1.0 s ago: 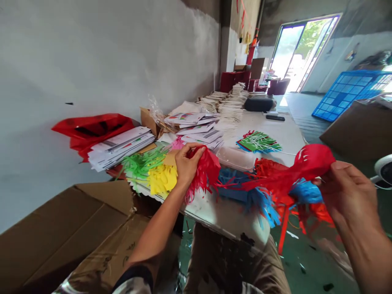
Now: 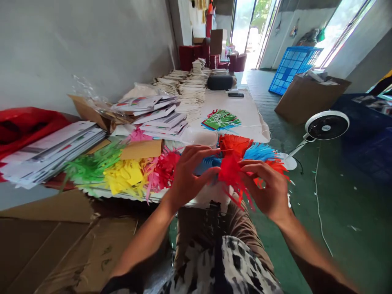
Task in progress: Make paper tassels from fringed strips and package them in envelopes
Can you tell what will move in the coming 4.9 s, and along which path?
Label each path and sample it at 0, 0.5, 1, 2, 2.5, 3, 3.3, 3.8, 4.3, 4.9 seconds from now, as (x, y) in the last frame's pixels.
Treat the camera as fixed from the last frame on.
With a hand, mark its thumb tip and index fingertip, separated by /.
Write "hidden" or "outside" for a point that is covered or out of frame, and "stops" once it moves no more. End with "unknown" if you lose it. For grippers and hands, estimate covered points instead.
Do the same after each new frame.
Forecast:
red fringed paper strip: (232, 174) (228, 185) (231, 201) (225, 202) (223, 196) (221, 195) stops
left hand: (219, 168)/(218, 153) (227, 177)/(216, 176) (211, 205)/(219, 210) (218, 215)/(228, 209) (214, 198)/(213, 203) (212, 196)/(210, 202) (211, 194)/(208, 200) (211, 194)/(207, 200) (212, 194)/(207, 200) (213, 193)/(213, 183)
right hand: (241, 175)/(239, 173) (248, 180)/(247, 163) (238, 186)/(241, 186) (238, 209)/(232, 209) (235, 197)/(239, 201) (234, 195)/(238, 198) (234, 193)/(237, 194) (234, 191)/(236, 192) stops

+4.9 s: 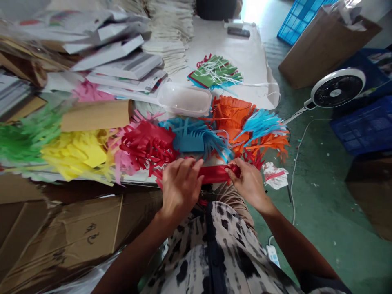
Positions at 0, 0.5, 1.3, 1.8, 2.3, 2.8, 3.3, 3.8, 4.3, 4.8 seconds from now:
red fringed paper strip: (214, 174) (216, 172) (217, 175) (218, 179) (212, 178) (209, 180) (212, 179) (212, 178) (212, 180) (219, 178)
left hand: (203, 176)/(203, 164) (220, 196)/(224, 182) (219, 190)/(219, 180) (205, 189)/(210, 185) (203, 187)/(206, 185) (202, 188)/(205, 186) (200, 179)/(194, 183) (200, 178)/(195, 180) (186, 185)/(195, 185) (210, 186)/(217, 182)
right hand: (229, 169)/(229, 169) (231, 187)/(219, 177) (228, 182)/(220, 181) (237, 184)/(232, 182) (227, 183)/(224, 181) (226, 193)/(220, 183) (226, 178)/(230, 182) (225, 177)/(231, 181) (236, 188)/(226, 184) (236, 187)/(229, 185)

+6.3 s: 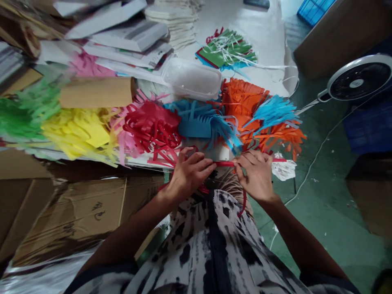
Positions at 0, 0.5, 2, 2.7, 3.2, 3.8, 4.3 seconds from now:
red fringed paper strip: (223, 163) (215, 165) (213, 162) (211, 176) (209, 177) (217, 182) (203, 183)
left hand: (210, 169)/(219, 167) (193, 169)/(203, 170) (199, 160)/(200, 157) (199, 182)/(209, 178) (200, 182)/(207, 177) (218, 189)/(212, 188) (203, 171)/(197, 168)
right hand: (238, 163)/(236, 163) (231, 170)/(225, 166) (230, 162)/(232, 163) (220, 180)/(215, 174) (219, 173)/(213, 171) (227, 172)/(220, 178) (198, 162)/(196, 168)

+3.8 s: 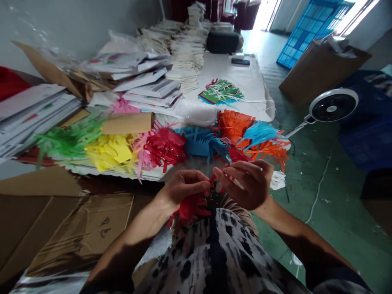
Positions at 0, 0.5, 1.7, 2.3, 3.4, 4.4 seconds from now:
red fringed paper strip: (211, 180) (201, 177) (183, 178) (190, 178) (195, 183) (196, 185)
left hand: (211, 184)/(209, 187) (201, 172)/(197, 171) (187, 164)/(186, 163) (197, 166)/(197, 168) (206, 172)/(203, 170) (210, 172)/(208, 172)
right hand: (220, 174)/(213, 177) (198, 165)/(196, 168) (201, 109)/(200, 112) (199, 160)/(200, 162) (206, 166)/(206, 169) (209, 168)/(208, 172)

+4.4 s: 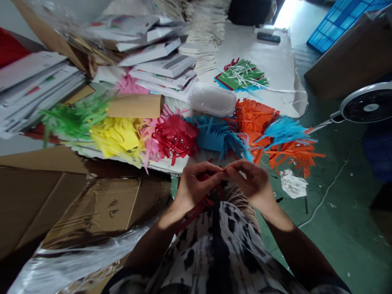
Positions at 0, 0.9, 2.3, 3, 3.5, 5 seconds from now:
red fringed paper strip: (211, 189) (214, 190) (222, 195) (315, 111) (283, 125) (283, 125)
bunch of red fringed paper: (175, 136) (175, 136) (175, 136) (175, 136) (175, 136) (167, 143)
left hand: (228, 175)/(224, 174) (226, 173)/(225, 173) (230, 184)/(226, 194) (272, 157)/(275, 146) (232, 155)/(235, 155) (158, 129)/(156, 126)
right hand: (227, 170)/(224, 173) (231, 169)/(227, 169) (246, 177)/(242, 176) (299, 124)/(291, 113) (264, 146)/(255, 139) (178, 126)/(175, 128)

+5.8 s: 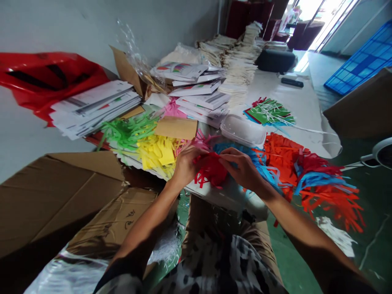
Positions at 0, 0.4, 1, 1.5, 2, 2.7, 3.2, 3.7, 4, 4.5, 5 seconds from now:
red fringed paper strip: (213, 165) (215, 169) (230, 162) (279, 156) (291, 176) (319, 226) (344, 284) (315, 271) (299, 233) (270, 202) (272, 211)
bunch of red fringed paper: (208, 171) (208, 173) (210, 161) (176, 132) (212, 146) (220, 155) stops
left hand: (209, 157)/(210, 156) (211, 157)/(212, 160) (202, 153)/(203, 151) (161, 130)/(155, 136) (209, 142)/(210, 144) (326, 225)/(332, 216) (361, 269)/(327, 250) (294, 267)/(284, 255) (284, 247)/(273, 241) (248, 206)/(269, 181) (264, 226)/(264, 224)
right hand: (219, 160)/(214, 162) (223, 162)/(218, 165) (242, 154)/(239, 156) (320, 166)/(318, 168) unknown

